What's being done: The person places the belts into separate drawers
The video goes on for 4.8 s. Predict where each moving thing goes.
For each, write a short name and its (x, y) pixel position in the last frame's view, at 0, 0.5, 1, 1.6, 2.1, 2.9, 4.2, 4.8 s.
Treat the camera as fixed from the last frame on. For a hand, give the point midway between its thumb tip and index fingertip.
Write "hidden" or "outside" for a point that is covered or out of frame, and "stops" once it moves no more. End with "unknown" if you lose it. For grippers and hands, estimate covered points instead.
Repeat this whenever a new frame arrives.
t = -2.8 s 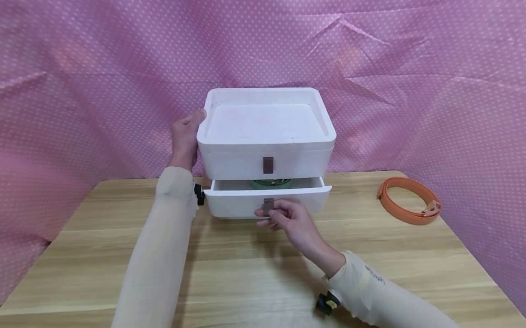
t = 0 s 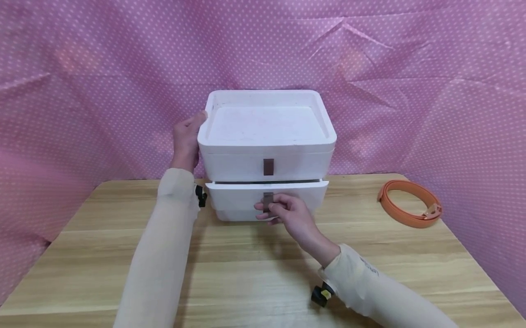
right hand: (263, 205) (262, 203) (262, 203) (261, 201) (261, 199) (262, 196) (261, 218) (264, 220)

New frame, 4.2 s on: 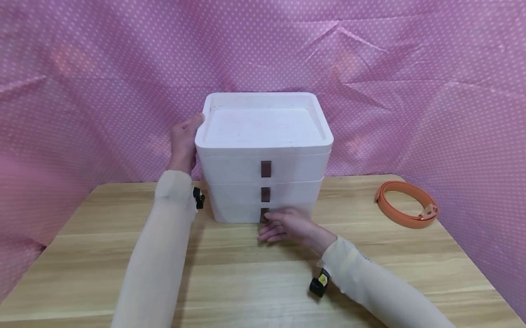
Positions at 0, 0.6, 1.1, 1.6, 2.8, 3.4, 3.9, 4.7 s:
white bottom drawer with brown tab: (258, 214) (259, 213) (261, 216) (261, 219) (262, 224) (263, 227) (264, 229) (264, 232)
right hand: (260, 220) (262, 222) (264, 224) (263, 230) (264, 238) (265, 244) (265, 247) (266, 252)

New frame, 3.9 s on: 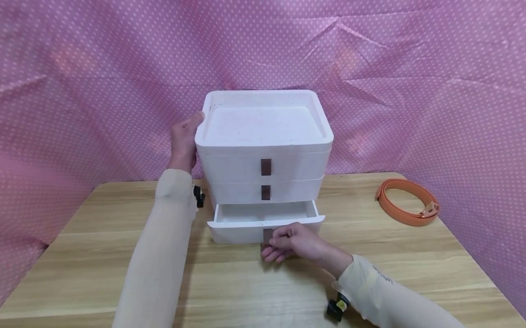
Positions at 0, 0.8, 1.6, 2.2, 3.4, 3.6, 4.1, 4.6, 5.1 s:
white bottom drawer with brown tab: (263, 227) (263, 230) (263, 233) (263, 236) (264, 240) stops
right hand: (265, 245) (266, 250) (266, 257) (267, 261) (266, 267) (266, 268) (266, 272) stops

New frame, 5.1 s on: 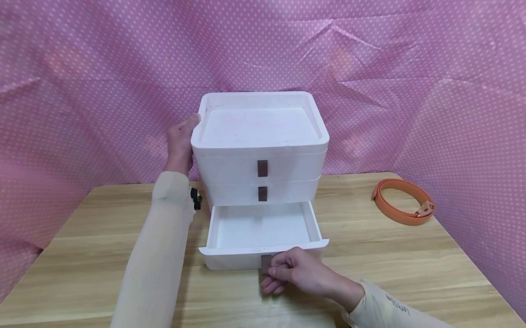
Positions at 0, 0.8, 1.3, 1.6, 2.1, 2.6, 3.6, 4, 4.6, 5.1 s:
coiled orange belt: (403, 201) (403, 201) (403, 201) (403, 201) (403, 201) (403, 201) (403, 196) (398, 196) (376, 198) (359, 207)
right hand: (265, 277) (264, 280) (271, 278) (299, 264) (362, 206) (386, 207) (388, 210) (394, 204) (381, 208) (366, 218)

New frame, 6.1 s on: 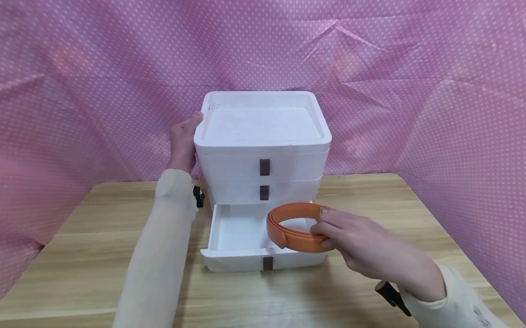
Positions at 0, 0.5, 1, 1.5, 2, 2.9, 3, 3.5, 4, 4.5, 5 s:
coiled orange belt: (300, 227) (279, 229) (274, 224) stops
right hand: (314, 242) (292, 240) (283, 235) (278, 237) (276, 243) (275, 238) (275, 237) (270, 270) (270, 279) (263, 281) (258, 274)

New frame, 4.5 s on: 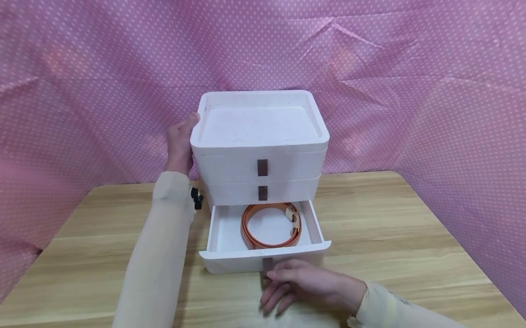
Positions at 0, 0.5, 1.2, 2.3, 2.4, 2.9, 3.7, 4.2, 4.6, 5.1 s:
white bottom drawer with brown tab: (263, 251) (263, 250) (263, 250) (263, 248) (263, 247) (263, 246) (264, 246) (264, 244) stops
right hand: (262, 282) (256, 275) (256, 272) (256, 268) (256, 267) (256, 264) (258, 265) (257, 264) (258, 263) (258, 258)

